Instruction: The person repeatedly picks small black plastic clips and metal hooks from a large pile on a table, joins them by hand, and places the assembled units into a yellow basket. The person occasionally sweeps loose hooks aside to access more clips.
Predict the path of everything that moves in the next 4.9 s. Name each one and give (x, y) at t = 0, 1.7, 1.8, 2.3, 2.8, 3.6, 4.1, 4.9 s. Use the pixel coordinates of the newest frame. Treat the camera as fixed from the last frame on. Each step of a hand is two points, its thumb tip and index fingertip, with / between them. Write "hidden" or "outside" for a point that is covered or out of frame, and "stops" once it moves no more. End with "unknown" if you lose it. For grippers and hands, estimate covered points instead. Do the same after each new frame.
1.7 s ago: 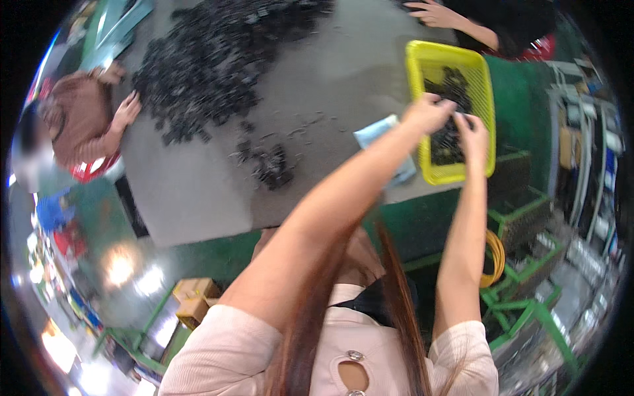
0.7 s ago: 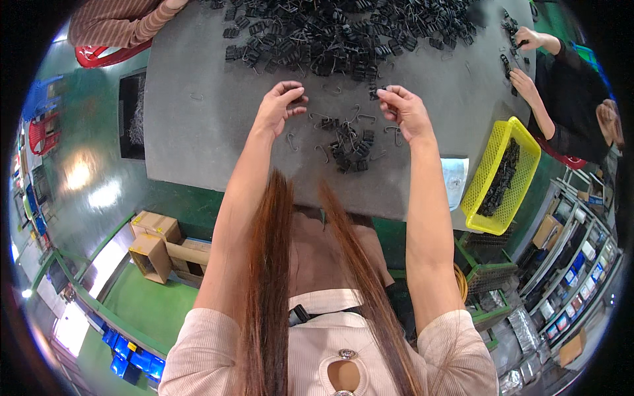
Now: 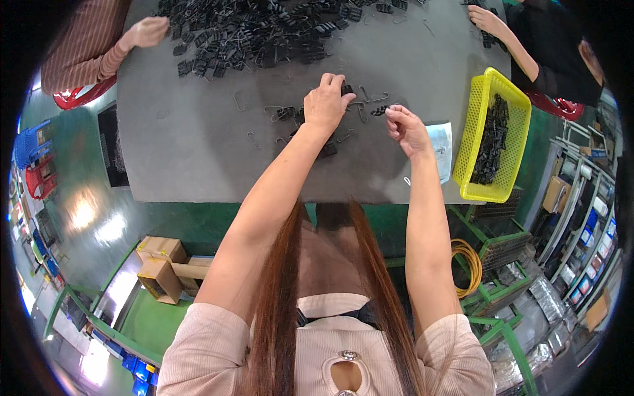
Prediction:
handful of black plastic clips: (380, 111) (355, 70) (351, 72) (335, 100) (364, 92) (377, 93) (391, 101) (399, 135)
handful of black plastic clips: hidden (337, 109) (326, 99) (243, 126) (288, 112) (267, 122) (309, 111) (289, 116)
left hand: (351, 94)/(342, 79) (341, 106)/(327, 100) (325, 96)/(320, 96) (244, 111)/(246, 107) (293, 117)/(285, 100) (264, 107)/(281, 104) (314, 109)/(300, 109) (293, 101)/(290, 111)
right hand: (390, 110)/(393, 111) (346, 73)/(364, 73) (342, 78)/(363, 71) (320, 106)/(323, 107) (351, 89)/(353, 88) (366, 93)/(371, 94) (382, 101)/(388, 104) (409, 116)/(395, 120)

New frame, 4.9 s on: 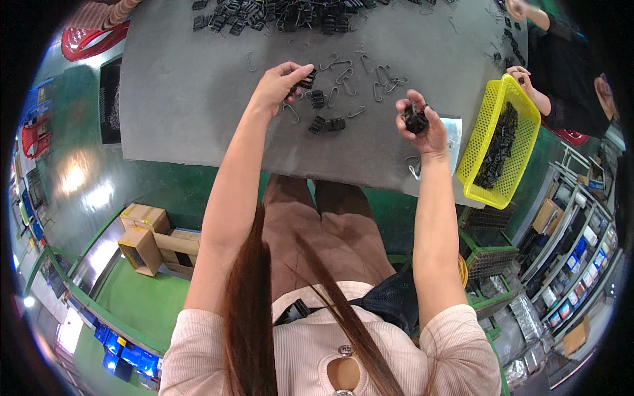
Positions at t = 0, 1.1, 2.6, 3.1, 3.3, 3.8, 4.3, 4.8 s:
handful of black plastic clips: (415, 120) (342, 84) (425, 115) (500, 168) hidden hidden hidden hidden
handful of black plastic clips: (304, 81) (294, 119) (339, 138) (468, 135) (507, 146) hidden hidden hidden
bunch of loose metal hooks: (345, 81) (345, 81) (345, 81) (345, 81) (345, 81) (345, 81) (275, 90) (262, 82)
left hand: (311, 66)/(306, 77) (312, 114)/(303, 115) (341, 142)/(339, 135) (470, 149)/(465, 137) (505, 153)/(503, 132) (369, 147)/(377, 123) (250, 73)/(234, 57) (305, 107)/(313, 86)
right hand: (427, 102)/(413, 104) (327, 89)/(330, 87) (412, 105)/(411, 111) (496, 156)/(493, 157) (506, 162)/(511, 163) (405, 130)/(423, 114) (284, 70)/(296, 45) (355, 99)/(368, 81)

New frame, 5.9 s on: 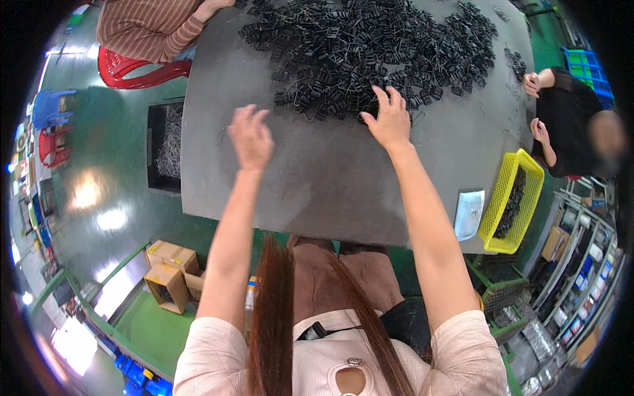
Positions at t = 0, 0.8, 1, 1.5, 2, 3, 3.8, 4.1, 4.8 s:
tangled clump of black clips and hooks: (362, 99) (378, 124) (375, 125) (383, 124) (391, 129) (394, 137) stops
small cluster of black clips with hook: hidden hidden hidden hidden hidden (416, 147) (407, 153) (417, 166) (423, 172)
left hand: (259, 129)/(262, 114) (354, 118)/(354, 105) (353, 129)/(354, 118) (372, 132)/(374, 122) (369, 129)/(370, 114) (359, 131)/(355, 128) (354, 125)/(352, 120) (350, 121)/(351, 117) (378, 145)/(377, 135)
right hand: (366, 117)/(376, 91) (395, 110)/(396, 102) (365, 91)/(380, 75) (387, 129)/(398, 107) (409, 132)/(406, 121) (423, 149)/(422, 143) (407, 157)/(412, 154) (430, 171)/(434, 168) (436, 177)/(438, 172)

